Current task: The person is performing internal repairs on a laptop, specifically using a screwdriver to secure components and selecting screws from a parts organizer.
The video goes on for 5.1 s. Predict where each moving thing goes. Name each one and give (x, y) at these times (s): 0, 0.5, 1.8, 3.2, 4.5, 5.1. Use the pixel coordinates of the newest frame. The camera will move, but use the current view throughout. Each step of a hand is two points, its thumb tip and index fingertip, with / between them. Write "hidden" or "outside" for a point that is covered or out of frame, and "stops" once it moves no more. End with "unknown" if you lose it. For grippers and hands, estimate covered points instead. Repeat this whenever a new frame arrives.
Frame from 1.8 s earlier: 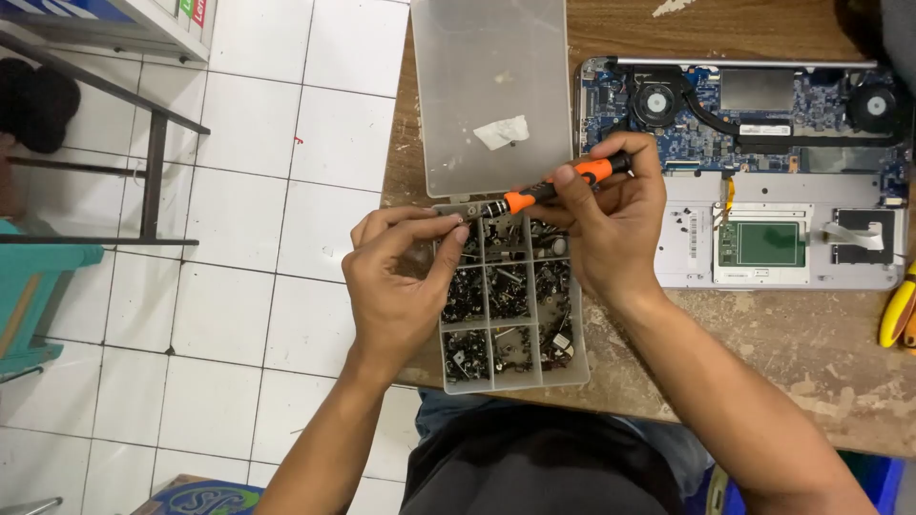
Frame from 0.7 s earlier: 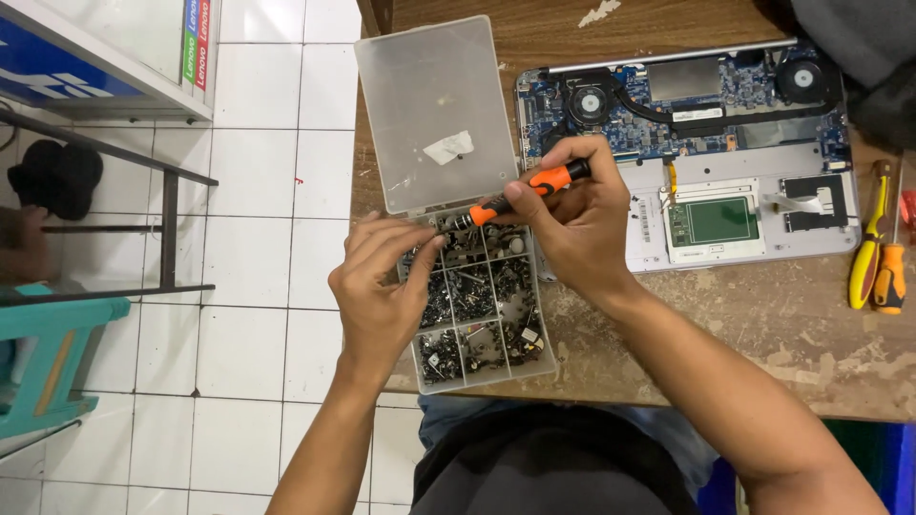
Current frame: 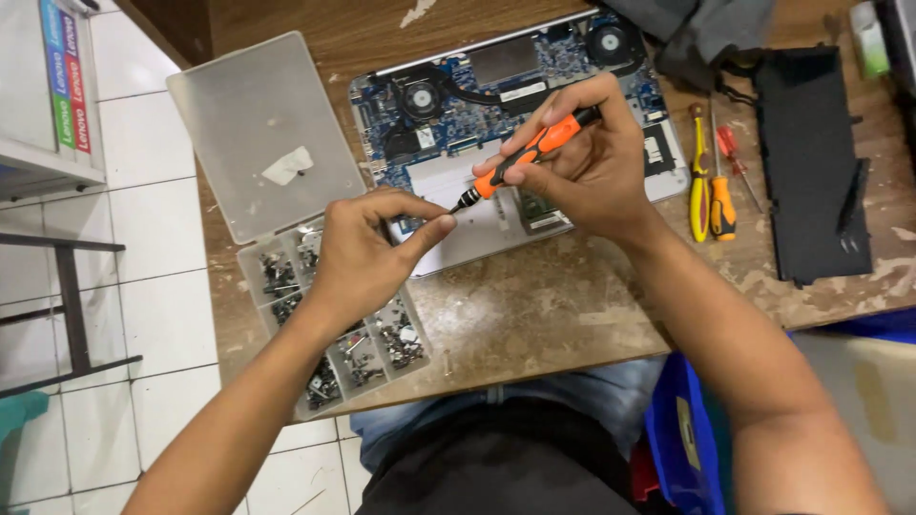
orange and black precision screwdriver: (531, 154) (640, 98) (574, 182) (649, 160) (616, 179) (613, 186)
left hand: (454, 220)/(449, 217) (542, 176)/(549, 145) (536, 228)/(536, 167) (575, 236)/(611, 202) (561, 229)/(574, 209) (565, 227)/(574, 210)
right hand: (510, 173)/(550, 125) (609, 123)/(687, 48) (554, 209)/(586, 148) (623, 195)/(665, 134) (587, 210)/(635, 146) (590, 217)/(630, 158)

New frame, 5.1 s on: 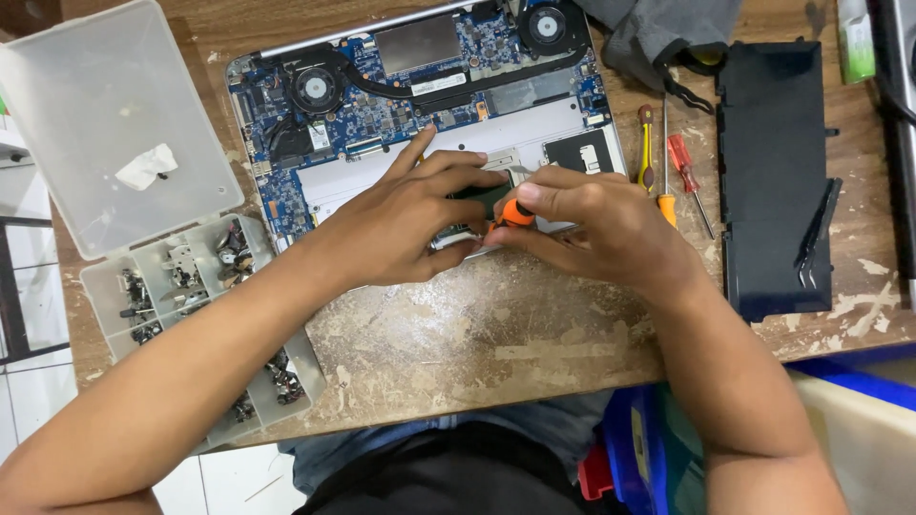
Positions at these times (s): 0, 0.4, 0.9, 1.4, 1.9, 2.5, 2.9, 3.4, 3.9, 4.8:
orange and black precision screwdriver: (515, 213) (577, 178) (599, 166) (595, 161) (612, 153) (619, 151) (611, 158) (601, 159) (615, 138) (586, 103)
left hand: (476, 250)/(490, 230) (478, 249)/(514, 228) (522, 246)/(520, 227) (522, 236)/(515, 227) (519, 225)/(523, 215) (520, 229)/(518, 211) (523, 230)/(523, 207) (517, 262)/(533, 184) (512, 254)/(529, 213) (509, 266)/(532, 208)
right hand: (499, 244)/(523, 187) (548, 218)/(597, 147) (566, 202)/(665, 124) (564, 203)/(654, 120) (573, 189)/(686, 108) (579, 194)/(701, 106) (573, 199)/(691, 116) (566, 197)/(652, 126) (582, 166)/(683, 93) (556, 125)/(629, 71)

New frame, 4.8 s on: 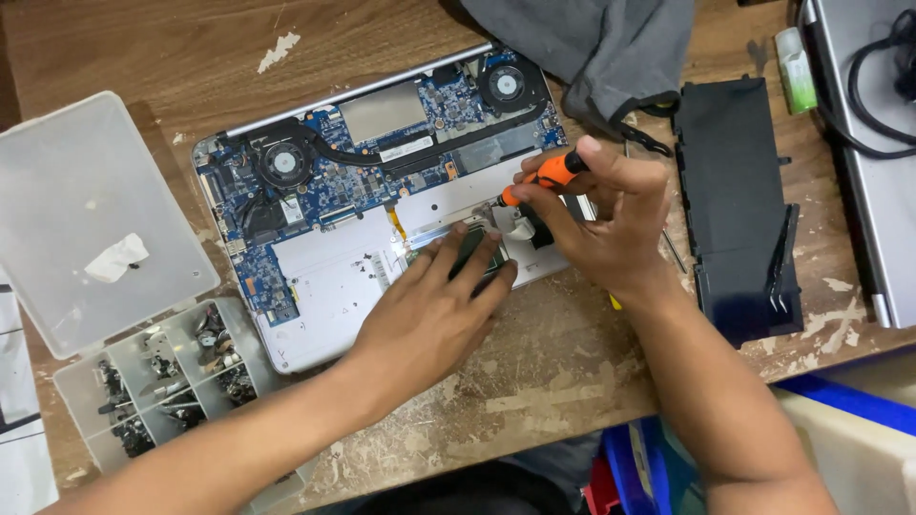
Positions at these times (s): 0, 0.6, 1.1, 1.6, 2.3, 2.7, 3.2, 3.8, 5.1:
orange and black precision screwdriver: (547, 176) (537, 174) (521, 181) (501, 185) (500, 195) (524, 174) (534, 176) (537, 238) (213, 395)
left hand: (490, 321)/(507, 265) (496, 316)/(501, 246) (492, 301)/(501, 244) (496, 299)/(499, 247) (490, 304)/(495, 260) (496, 301)/(496, 245) (492, 305)/(489, 238) (292, 341)/(277, 323) (106, 429)/(111, 422)
right hand: (521, 192)/(583, 153) (514, 193)/(571, 153) (512, 213)/(542, 149) (476, 212)/(512, 164) (485, 210)/(502, 186) (498, 199)/(540, 148) (520, 196)/(578, 139) (518, 244)/(606, 244) (228, 406)/(209, 360)

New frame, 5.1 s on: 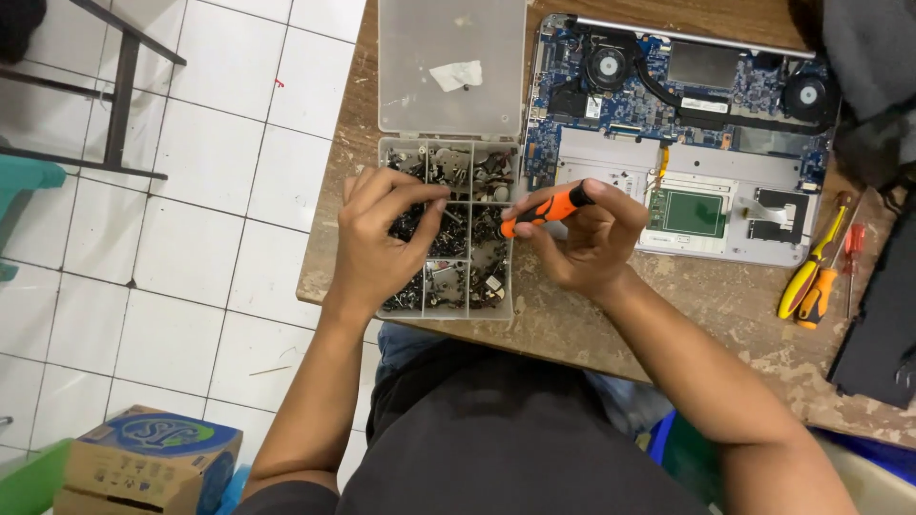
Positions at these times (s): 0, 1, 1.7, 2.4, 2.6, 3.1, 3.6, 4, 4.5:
orange and black precision screwdriver: (544, 212) (523, 230) (526, 223) (569, 182) (568, 180) (571, 177) (573, 179) (575, 179) (584, 190)
left hand: (443, 197)/(449, 194) (451, 201)/(451, 196) (450, 204)/(452, 200) (507, 260)/(502, 203) (501, 257)/(500, 202) (502, 252)/(504, 215) (507, 255)/(505, 244) stops
right hand: (523, 228)/(592, 182) (497, 244)/(549, 203) (503, 243)/(557, 202) (566, 191)/(637, 130) (570, 186)/(638, 127) (571, 184)/(638, 124) (578, 182)/(641, 121) (576, 183)/(646, 123) (577, 198)/(645, 152)

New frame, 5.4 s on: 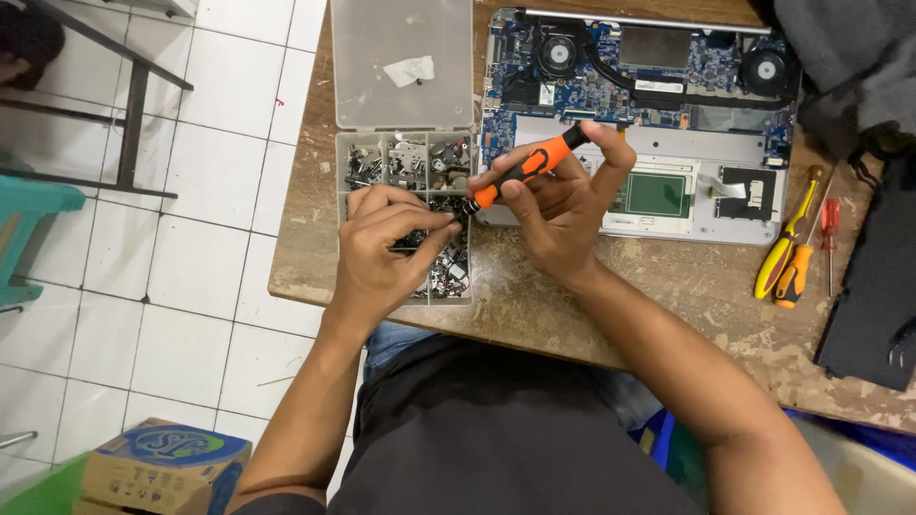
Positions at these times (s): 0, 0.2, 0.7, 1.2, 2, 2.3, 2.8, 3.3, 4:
orange and black precision screwdriver: (525, 169) (569, 174) (760, 218) (723, 221) (702, 225) (709, 218) (722, 218) (714, 213) (709, 217)
left hand: (460, 227)/(452, 222) (494, 229)/(484, 225) (644, 299)/(662, 232) (637, 298)/(649, 231) stops
right hand: (511, 182)/(575, 136) (553, 190)/(631, 139) (729, 226)/(836, 205) (692, 226)/(787, 199) (674, 239)/(738, 217) (678, 235)/(738, 200) (671, 230)/(748, 203) (671, 229)/(734, 200) (674, 229)/(735, 202)

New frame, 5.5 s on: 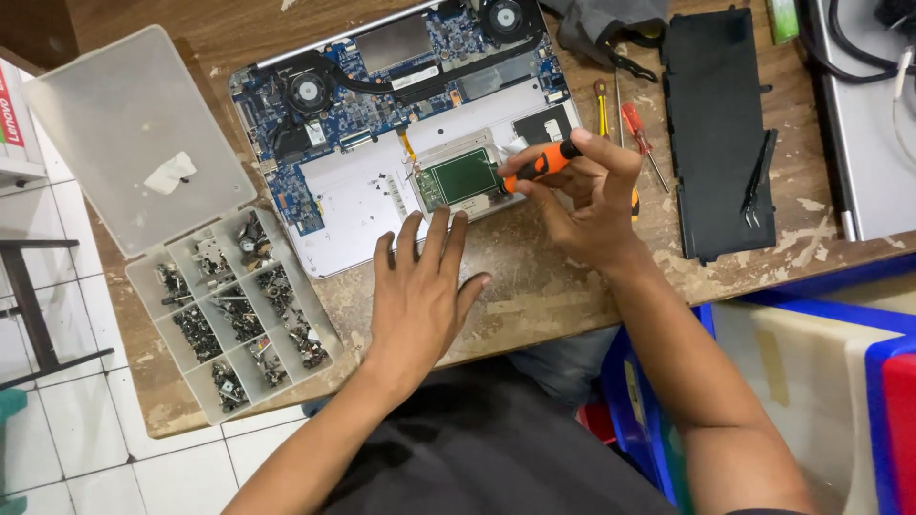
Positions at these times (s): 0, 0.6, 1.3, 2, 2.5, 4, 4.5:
orange and black precision screwdriver: (538, 166) (556, 166) (555, 169) (583, 140) (533, 110) (513, 125) (428, 141)
left hand: (487, 277)/(459, 220) (506, 273)/(471, 211) (519, 269)/(496, 205) (522, 279)/(496, 224) (534, 232)/(501, 170) (518, 252)/(495, 185) (464, 262)/(423, 202)
right hand: (521, 186)/(582, 122) (534, 185)/(594, 130) (532, 187)/(591, 133) (558, 153)/(659, 108) (513, 133)/(568, 70) (482, 150)/(513, 106) (415, 168)/(437, 106)

